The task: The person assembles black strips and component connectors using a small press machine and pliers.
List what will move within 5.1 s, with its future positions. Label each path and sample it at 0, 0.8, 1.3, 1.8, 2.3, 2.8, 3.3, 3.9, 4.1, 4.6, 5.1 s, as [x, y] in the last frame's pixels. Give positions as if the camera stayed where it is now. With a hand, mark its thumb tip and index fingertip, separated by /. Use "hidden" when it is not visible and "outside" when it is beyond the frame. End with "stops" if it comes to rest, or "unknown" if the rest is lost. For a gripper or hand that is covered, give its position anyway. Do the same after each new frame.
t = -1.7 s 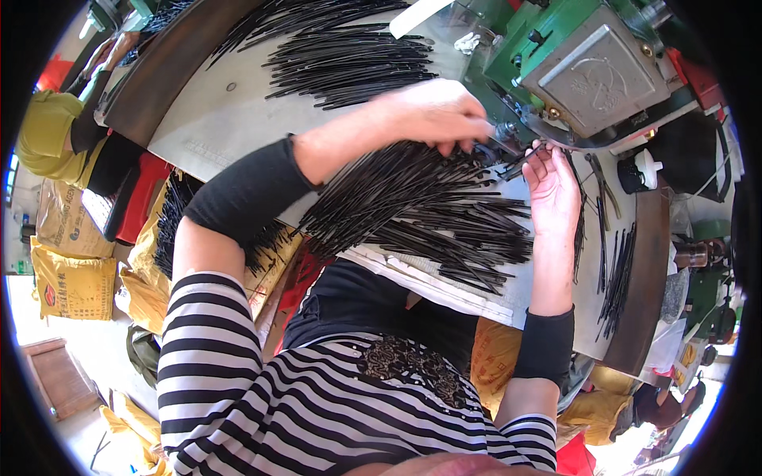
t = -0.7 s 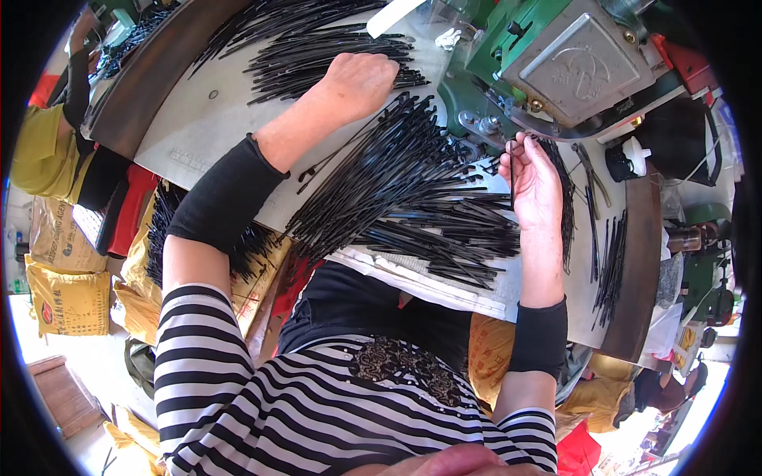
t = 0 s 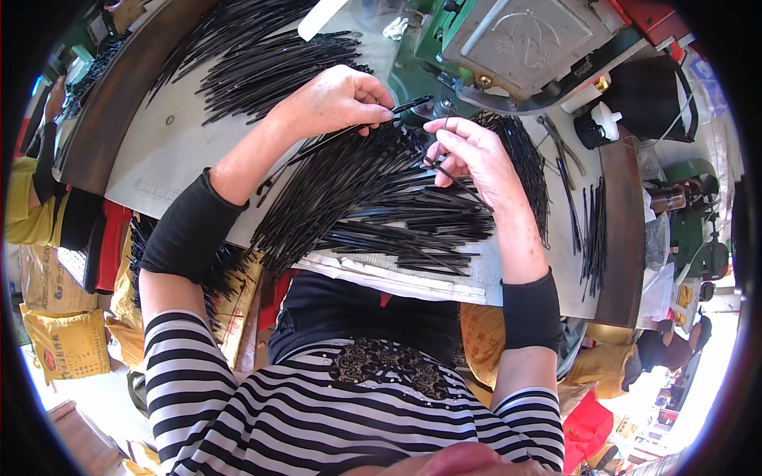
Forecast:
short black strip with connector: [456, 181] [459, 184] [459, 185] [461, 185] [459, 183] [453, 176] [445, 139] [457, 129] [468, 106] stops
long black strip: [357, 127] [371, 130] [373, 129] [374, 129] [373, 126] [393, 140] [398, 141] [407, 129] [414, 96] [418, 94] [420, 96]
left hand: [388, 117]/[387, 110] [401, 117]/[402, 112] [404, 119]/[404, 113] [405, 118]/[405, 115] [408, 114]/[407, 123] [416, 144]/[405, 149] [418, 144]/[403, 156] [429, 131]/[411, 136] [421, 93]/[414, 108] stops
right hand: [444, 132]/[429, 132] [446, 133]/[431, 130] [446, 133]/[430, 130] [446, 134]/[431, 133] [444, 135]/[427, 135] [434, 143]/[422, 149] [460, 129]/[440, 124] [475, 122]/[460, 115] [500, 115]/[487, 110] stops

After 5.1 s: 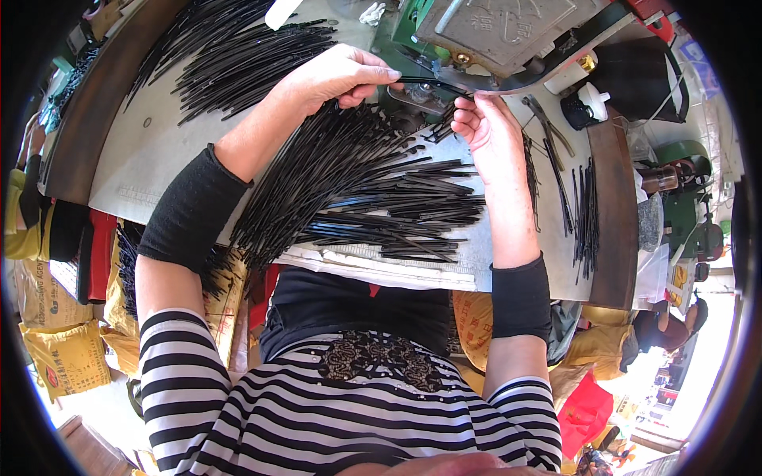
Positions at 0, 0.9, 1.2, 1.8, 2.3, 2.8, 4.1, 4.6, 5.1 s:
short black strip with connector: [450, 89] [445, 100] [420, 124] [427, 129] [419, 169] [417, 169] [410, 163] stops
long black strip: [399, 80] [398, 87] [402, 116] [424, 122] [419, 169] [416, 169] [409, 163] stops
left hand: [402, 75]/[396, 88] [398, 82]/[392, 91] [399, 118]/[380, 123] [343, 126]/[329, 121] [399, 93]/[396, 94] [406, 87]/[414, 84] [416, 82]/[424, 80] stops
right hand: [484, 93]/[470, 90] [478, 98]/[475, 91] [424, 134]/[425, 121] [428, 132]/[425, 128] [418, 152]/[408, 141] [419, 150]/[407, 136] [420, 135]/[407, 120] unknown

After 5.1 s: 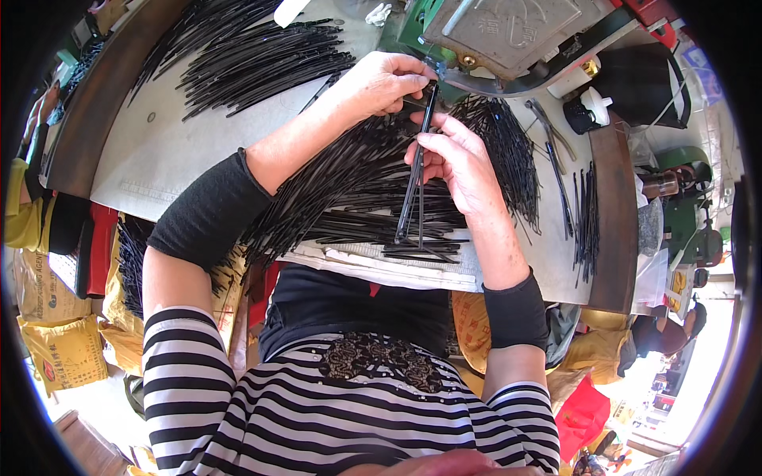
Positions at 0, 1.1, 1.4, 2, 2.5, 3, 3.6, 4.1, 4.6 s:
short black strip with connector: [417, 162] [419, 164] [426, 161] [437, 178] stops
left hand: [426, 82]/[433, 78] [426, 82]/[417, 99] [429, 79]/[422, 97] [436, 95]/[423, 118] [431, 93]/[420, 115] [426, 93]/[423, 110] [430, 93]/[417, 115] stops
right hand: [426, 133]/[412, 119] [430, 128]/[421, 125] [434, 125]/[426, 124] [433, 116]/[428, 116] [434, 114]/[428, 113] [435, 113]/[427, 111] [433, 110]/[425, 108] [435, 112]/[426, 113] [431, 109]/[418, 120]

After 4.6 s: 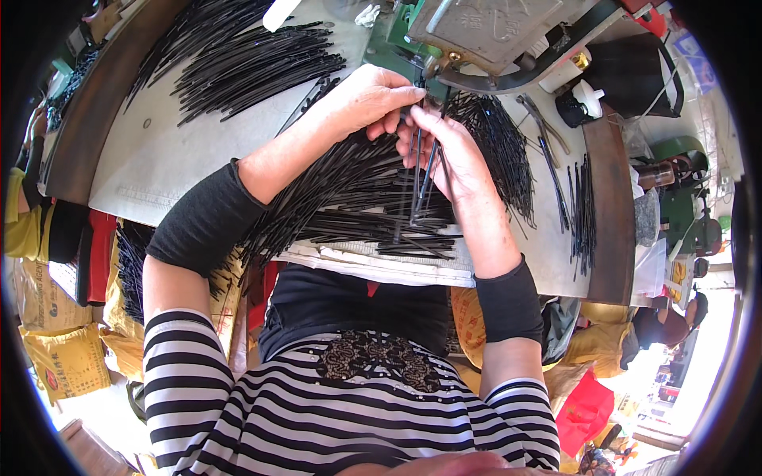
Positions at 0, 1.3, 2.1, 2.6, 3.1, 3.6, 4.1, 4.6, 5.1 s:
short black strip with connector: hidden hidden hidden [415, 142] [394, 155] [397, 146] [388, 129] [386, 123] [382, 117]
thin black wire: hidden hidden hidden hidden hidden [491, 126] [453, 122] [443, 124] [440, 117]
left hand: [425, 93]/[413, 115] [408, 163]/[401, 154] [417, 159]/[408, 152] [411, 155]/[419, 143] [412, 146]/[406, 144] [421, 135]/[411, 138] [415, 115]/[406, 123] [415, 109]/[408, 117] [412, 104]/[408, 112]
right hand: [421, 107]/[409, 118] [491, 173]/[498, 166] [497, 172]/[499, 167] [501, 171]/[498, 162] [509, 141]/[508, 133] [486, 122]/[487, 116] [452, 121]/[443, 116] [444, 120]/[431, 120] [443, 112]/[428, 115]

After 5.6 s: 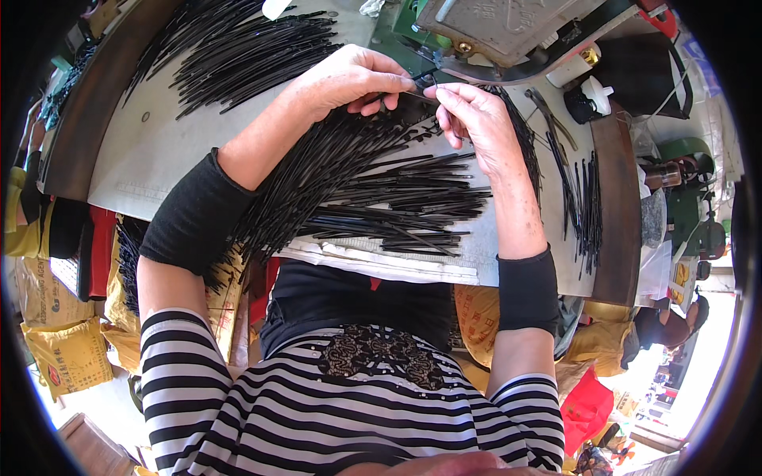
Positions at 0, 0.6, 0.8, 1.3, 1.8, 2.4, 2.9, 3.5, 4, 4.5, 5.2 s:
short black strip with connector: [383, 95] [382, 94] [381, 92] [383, 93] [426, 123] [452, 137] [448, 153] [452, 166] stops
long black strip: hidden hidden hidden hidden hidden [278, 124] [341, 108] [359, 110] stops
left hand: [412, 84]/[410, 90] [409, 81]/[411, 90] [409, 80]/[410, 90] [411, 83]/[410, 94] [437, 118]/[430, 125] [310, 67]/[307, 65] [373, 91]/[370, 82] [393, 94]/[387, 84] [397, 94]/[393, 82] [397, 93]/[396, 90] [397, 90]/[396, 90]
right hand: [444, 91]/[428, 96] [447, 91]/[430, 96] [446, 91]/[430, 96] [447, 94]/[432, 97] [486, 91]/[471, 89] [484, 89]/[468, 86] [449, 98]/[429, 103] [435, 103]/[417, 103] stops

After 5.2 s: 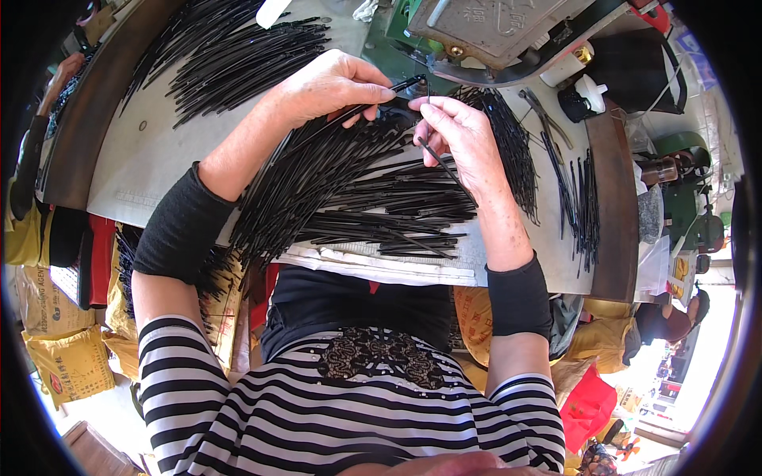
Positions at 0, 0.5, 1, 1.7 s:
short black strip with connector: [448, 171] [446, 168] [449, 172] [427, 158]
right hand: [428, 107]/[412, 109] [426, 107]/[412, 108] [427, 108]/[412, 111] [405, 129]/[388, 140]

